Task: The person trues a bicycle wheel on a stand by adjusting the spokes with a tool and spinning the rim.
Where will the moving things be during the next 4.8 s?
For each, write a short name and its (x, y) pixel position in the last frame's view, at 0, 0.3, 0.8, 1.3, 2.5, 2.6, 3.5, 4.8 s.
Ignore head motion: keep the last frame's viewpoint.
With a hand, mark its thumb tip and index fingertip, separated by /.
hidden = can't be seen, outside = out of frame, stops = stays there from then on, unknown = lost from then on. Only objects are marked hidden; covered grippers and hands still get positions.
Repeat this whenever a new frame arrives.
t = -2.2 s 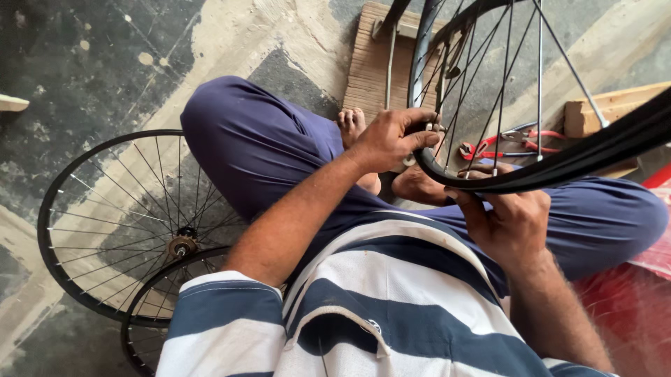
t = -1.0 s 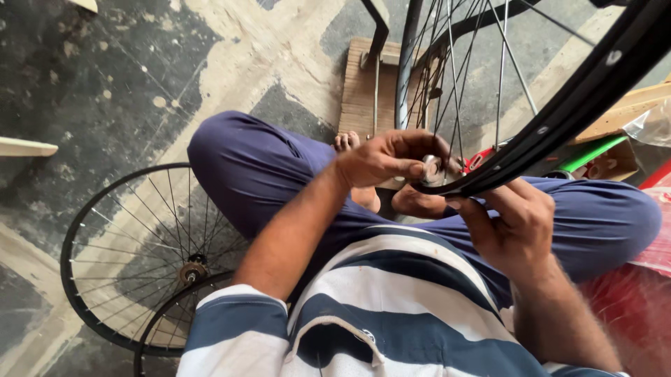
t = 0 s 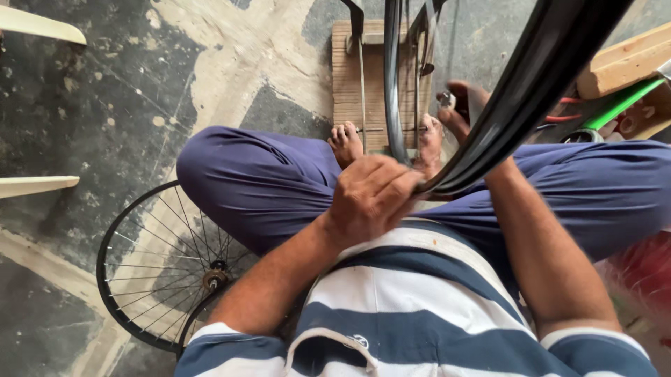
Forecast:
black spoked bicycle wheel: (482, 84) (492, 85) (495, 93) (490, 92) (484, 94) (486, 95) (487, 94) (474, 91)
small round metal spoke wrench: (448, 101) (453, 111) (448, 114) (448, 113) (439, 113) (440, 114) (436, 117) (432, 113)
left hand: (429, 191)/(420, 174) (395, 180)/(397, 162) (399, 182)/(400, 163) (433, 204)/(418, 184) (357, 132)/(353, 128) (356, 129)/(350, 134) (356, 129)/(350, 140) (396, 202)/(389, 181)
right hand: (438, 115)/(449, 88) (446, 124)/(456, 102) (443, 124)/(452, 101) (439, 124)/(449, 100) (433, 123)/(443, 100) (432, 124)/(443, 100) (427, 123)/(440, 103) (426, 121)/(435, 99)

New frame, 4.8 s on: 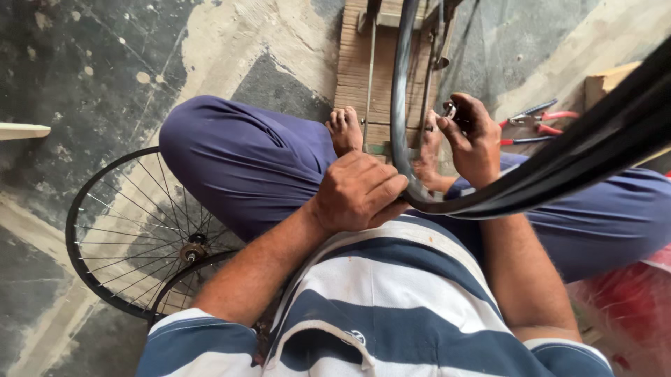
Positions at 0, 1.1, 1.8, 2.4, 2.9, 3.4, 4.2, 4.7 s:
black spoked bicycle wheel: (508, 94) (532, 43) outside (547, 4) (512, 55) (510, 61) (545, 2) (551, 4)
small round metal spoke wrench: (449, 110) (438, 128) (444, 131) (451, 146) (432, 118) (435, 128) (439, 127) (441, 158)
left hand: (405, 200)/(402, 178) (449, 102)/(455, 89) (448, 125)/(441, 102) (454, 151)/(451, 138) (444, 130)/(442, 106) (442, 143)/(443, 116) (455, 131)/(433, 112) (440, 171)/(468, 151)
right hand: (441, 118)/(454, 95) (438, 136)/(441, 117) (434, 175)/(432, 161) (465, 187)/(461, 183) (482, 186)/(485, 176) (473, 191)/(480, 182) (448, 186)/(447, 182) (493, 193)/(495, 178)

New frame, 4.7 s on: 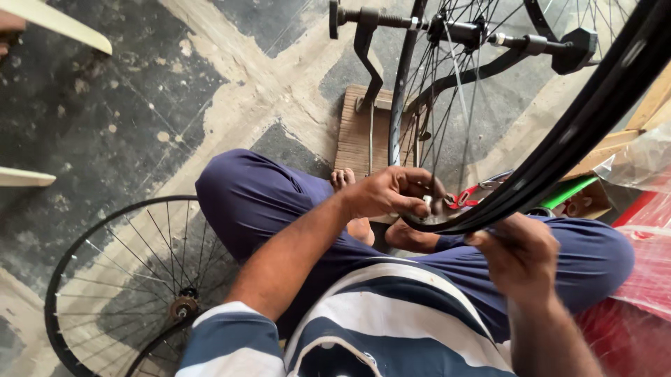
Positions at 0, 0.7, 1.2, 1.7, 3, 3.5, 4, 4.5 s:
black spoked bicycle wheel: (493, 94) (482, 120) (487, 40) outside (386, 91) (367, 102) (389, 97) (399, 105)
small round metal spoke wrench: (428, 202) (427, 174) (406, 174) outside hidden hidden (392, 185) hidden
left hand: (429, 212)/(448, 197) (414, 155)/(415, 148) (412, 156)/(412, 145) (408, 168)/(424, 164) (376, 158)/(383, 159) (377, 173)/(382, 163) (379, 184)/(396, 180) (382, 153)/(372, 158)
right hand: (473, 228)/(473, 217) (425, 182)/(426, 164) (401, 176)/(409, 164) outside (382, 192)/(387, 184) (380, 200)/(383, 189) (392, 213)/(397, 203) (394, 202)/(394, 190)

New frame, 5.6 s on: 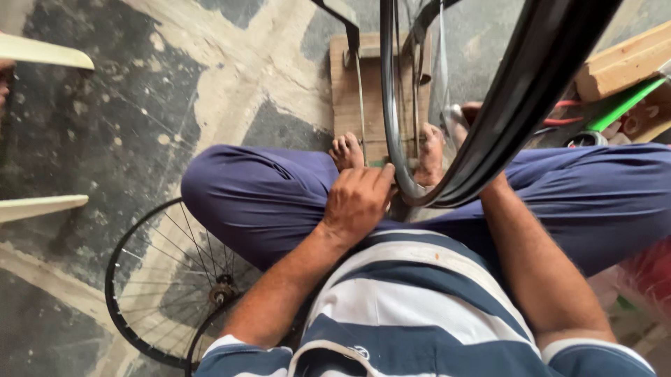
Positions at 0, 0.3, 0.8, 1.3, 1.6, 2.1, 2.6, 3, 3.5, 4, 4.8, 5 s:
black spoked bicycle wheel: (477, 89) (478, 93) (475, 94) (481, 87) (472, 81) (496, 52) (492, 53) (501, 55) (499, 5) outside outside (471, 63)
small round metal spoke wrench: (453, 113) (453, 116) (454, 116) (456, 111) (436, 125) (426, 126) (422, 134) (424, 137) (424, 134) (414, 152) (404, 117) (412, 136)
left hand: (393, 186)/(393, 164) (398, 191)/(397, 169) (399, 186)/(397, 168) (403, 199)/(399, 177) (399, 171)/(401, 147) (414, 100)/(416, 91) (416, 109)/(421, 100) (420, 112)/(425, 105) (442, 142)/(425, 129) (403, 155)/(428, 144) (407, 125)/(409, 113) (415, 146)/(424, 129)
right hand: (449, 116)/(459, 104) (456, 113)/(462, 102) (457, 116)/(456, 102) (447, 114)/(452, 101) (443, 128)/(441, 110) (427, 134)/(427, 114) (425, 138)/(428, 124) (430, 135)/(425, 126) (434, 174)/(434, 162) (444, 182)/(445, 172) (441, 182)/(442, 169) (437, 187)/(438, 180)

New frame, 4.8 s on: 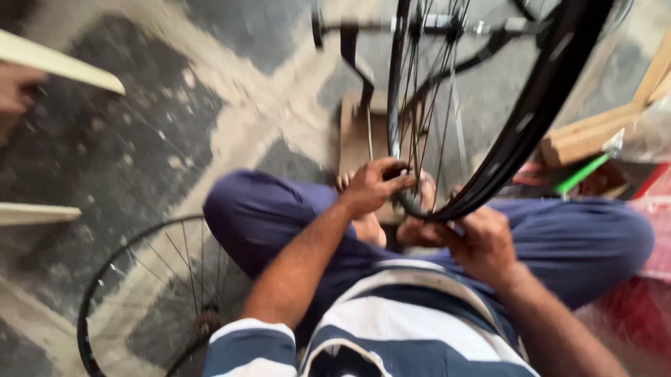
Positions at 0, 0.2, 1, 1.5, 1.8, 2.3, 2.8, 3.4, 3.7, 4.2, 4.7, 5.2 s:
black spoked bicycle wheel: (477, 89) (469, 132) (465, 132) (469, 141) (457, 147) (459, 93) (450, 136) (463, 153) (472, 152) (474, 146) (475, 124) (471, 136)
small round metal spoke wrench: (404, 174) (413, 188) (410, 192) (405, 187) (430, 174) (515, 177) (510, 184) (429, 203) (415, 195) (415, 190) (423, 203) (424, 204)
left hand: (407, 180)/(408, 171) (417, 196)/(423, 184) (424, 196)/(405, 188) (414, 172)/(408, 169) (442, 232)/(430, 210) (393, 234)/(394, 223) (397, 239)/(394, 221) (384, 169)/(383, 163) (420, 171)/(420, 161) (420, 198)/(420, 177) (430, 205)/(419, 186) (432, 206)/(423, 195)
right hand: (441, 228)/(443, 217) (441, 230)/(443, 223) (443, 236)/(437, 221) (410, 193)/(413, 185) (433, 184)/(433, 171) (502, 184)/(498, 162) (529, 192)/(516, 181) (433, 201)/(430, 185) (423, 193)/(416, 180) (423, 205)/(426, 193) (425, 235)/(425, 225) (438, 237)/(436, 230)

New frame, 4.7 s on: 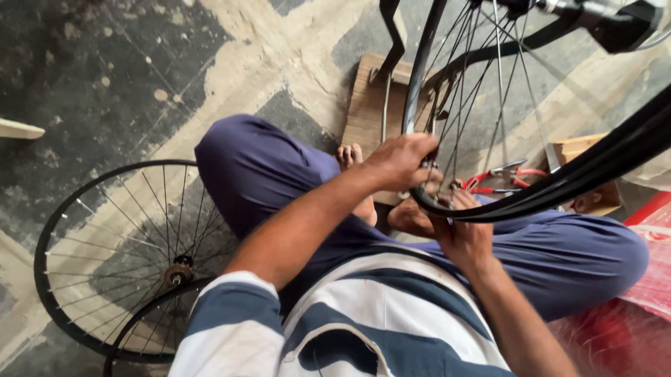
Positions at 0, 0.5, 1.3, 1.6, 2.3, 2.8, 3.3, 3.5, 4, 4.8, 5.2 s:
black spoked bicycle wheel: (519, 89) (513, 102) (499, 115) (515, 108) (507, 118) (497, 118) (511, 123) (509, 127) (491, 128) (500, 129) (510, 129)
small round metal spoke wrench: (431, 170) (434, 172) (432, 165) (432, 161) (435, 165) (446, 155) (421, 153) (430, 158) (417, 150) (411, 148) (412, 143)
left hand: (439, 173)/(431, 151) (443, 176)/(435, 162) (433, 179)/(438, 168) (448, 169)/(428, 147) (437, 183)/(428, 159) (427, 114)/(436, 110) (436, 136)/(437, 124) (429, 152)/(433, 136) (426, 154)/(419, 133) (421, 207)/(427, 188) (424, 210)/(429, 190)
right hand: (430, 205)/(433, 194) (446, 210)/(446, 202) (478, 208)/(480, 200) (450, 213)/(451, 205) (464, 171)/(457, 161) (445, 158)/(449, 143) (415, 156)/(427, 147) (423, 163)/(424, 154) (427, 151)/(426, 142) (407, 151)/(414, 140) (408, 150)/(407, 132)

